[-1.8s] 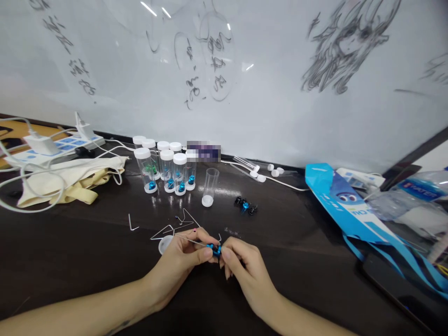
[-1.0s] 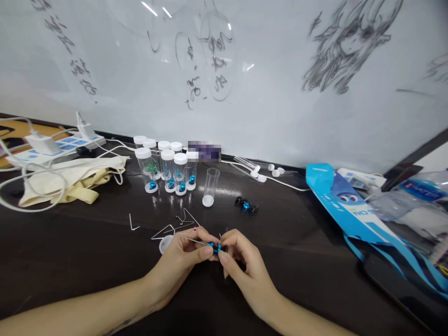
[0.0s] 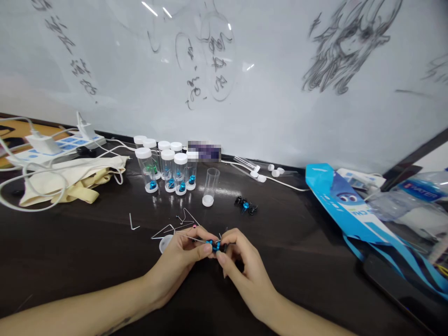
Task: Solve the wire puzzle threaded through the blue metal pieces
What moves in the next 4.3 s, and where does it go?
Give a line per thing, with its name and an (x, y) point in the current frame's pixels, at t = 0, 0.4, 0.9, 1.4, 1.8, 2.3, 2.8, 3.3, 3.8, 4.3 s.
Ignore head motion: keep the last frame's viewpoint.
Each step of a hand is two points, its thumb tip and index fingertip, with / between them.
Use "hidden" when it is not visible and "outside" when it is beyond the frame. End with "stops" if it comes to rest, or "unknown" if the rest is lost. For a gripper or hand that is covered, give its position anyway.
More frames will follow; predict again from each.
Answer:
right hand: (220, 251)/(221, 254) (220, 251)/(222, 258) (223, 247)/(225, 271) (220, 250)/(223, 263) (220, 248)/(223, 267) (224, 247)/(220, 262) (221, 247)/(221, 261) (223, 245)/(221, 250) (224, 243)/(221, 256) (232, 239)/(221, 250)

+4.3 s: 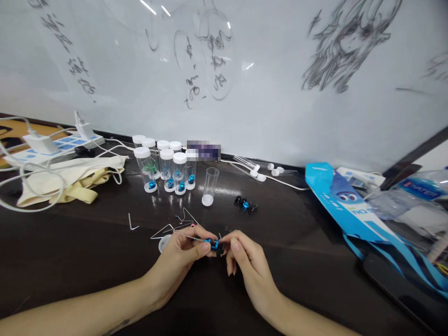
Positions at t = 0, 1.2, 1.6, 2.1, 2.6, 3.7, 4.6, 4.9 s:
right hand: (231, 239)/(220, 249) (234, 237)/(221, 246) (235, 237)/(220, 247) (233, 237)/(221, 246) (232, 237)/(221, 250) (238, 235)/(222, 245) (223, 243)/(222, 262) (220, 247)/(221, 263)

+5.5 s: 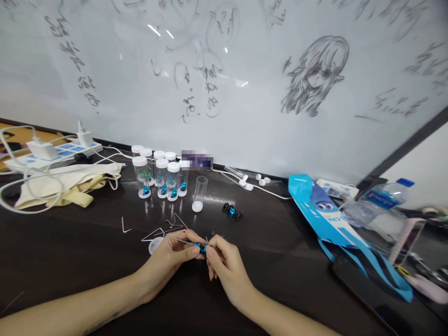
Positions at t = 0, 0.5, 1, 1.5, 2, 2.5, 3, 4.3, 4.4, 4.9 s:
left hand: (203, 249)/(204, 246) (203, 244)/(204, 262) (203, 241)/(195, 278) (205, 242)/(196, 280) (204, 240)/(194, 275) (203, 238)/(193, 273) (203, 238)/(195, 270) (204, 241)/(193, 273) stops
right hand: (206, 245)/(209, 263) (207, 249)/(211, 263) (206, 253)/(209, 270) (210, 248)/(212, 275) (218, 241)/(209, 268) (221, 240)/(208, 259) (224, 240)/(209, 252) (208, 248)/(212, 271) (207, 249)/(211, 269) (209, 250)/(214, 273)

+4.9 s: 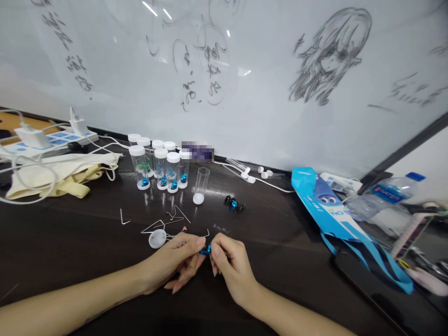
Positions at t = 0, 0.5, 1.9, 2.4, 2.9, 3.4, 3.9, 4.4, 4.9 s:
right hand: (211, 244)/(217, 267) (209, 245)/(212, 257) (211, 243)/(216, 268) (212, 243)/(216, 268) (211, 244)/(215, 268) (210, 247)/(214, 267) (208, 248)/(214, 263) (209, 248)/(210, 258) (208, 248)/(210, 255)

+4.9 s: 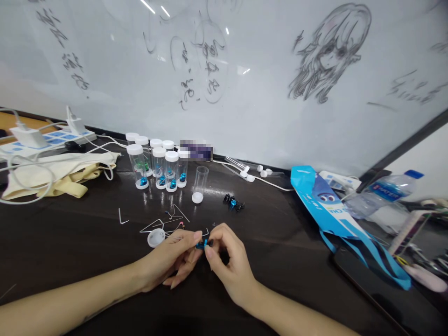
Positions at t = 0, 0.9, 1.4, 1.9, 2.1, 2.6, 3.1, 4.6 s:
right hand: (207, 247)/(209, 254) (209, 244)/(213, 265) (210, 242)/(214, 267) (210, 241)/(212, 265) (206, 245)/(205, 251) (207, 246)/(204, 246) (207, 246)/(205, 247) (207, 244)/(209, 258)

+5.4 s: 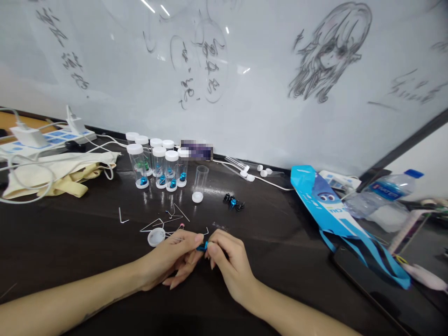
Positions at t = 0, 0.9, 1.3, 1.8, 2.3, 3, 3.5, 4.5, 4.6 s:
right hand: (209, 243)/(211, 263) (206, 245)/(206, 249) (207, 245)/(206, 250) (208, 244)/(211, 259) (208, 242)/(211, 259) (207, 246)/(207, 249) (208, 244)/(207, 252) (209, 245)/(211, 259) (210, 244)/(213, 263)

